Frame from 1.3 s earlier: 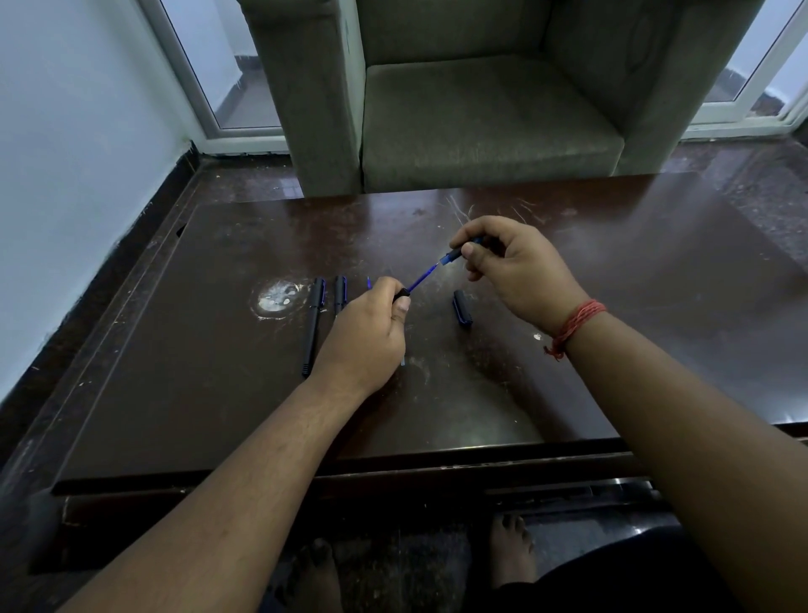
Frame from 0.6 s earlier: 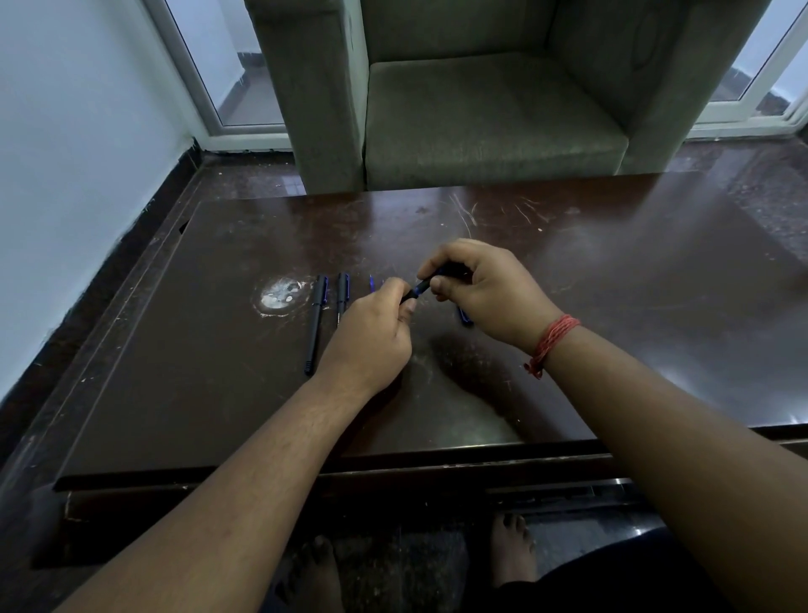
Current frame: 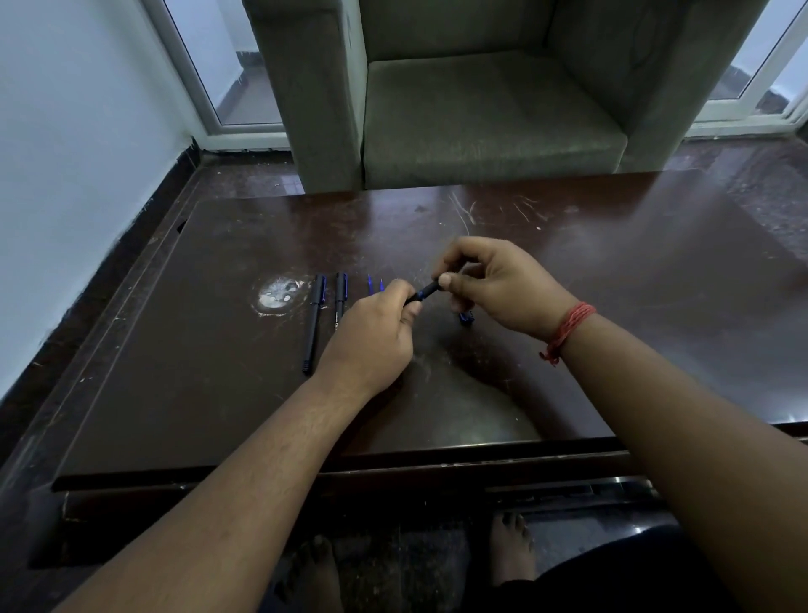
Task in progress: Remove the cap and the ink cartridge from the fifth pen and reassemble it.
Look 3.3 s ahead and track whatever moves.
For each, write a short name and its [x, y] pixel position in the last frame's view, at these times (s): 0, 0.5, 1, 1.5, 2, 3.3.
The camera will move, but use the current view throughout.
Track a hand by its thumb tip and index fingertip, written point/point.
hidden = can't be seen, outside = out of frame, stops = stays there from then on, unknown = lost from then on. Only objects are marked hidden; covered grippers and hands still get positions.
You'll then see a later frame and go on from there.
dark pen barrel: [412, 298] [411, 298] [411, 302] [407, 300] [386, 287] [397, 297]
pen grip with blue ink cartridge: [431, 288] [428, 291] [427, 294] [424, 292] [407, 272] [412, 286]
dark blue pen cap: [465, 316] [465, 316] [465, 316] [465, 316] [461, 312] [434, 269]
left hand: [416, 300]/[414, 313] [416, 301]/[412, 310] [418, 302]/[416, 312] [412, 300]/[408, 312] [389, 286]/[387, 298] [400, 298]/[396, 306]
right hand: [442, 277]/[443, 281] [432, 273]/[440, 280] [439, 282]/[440, 290] [441, 278]/[440, 284] [445, 291]/[467, 280] [433, 268]/[422, 271]

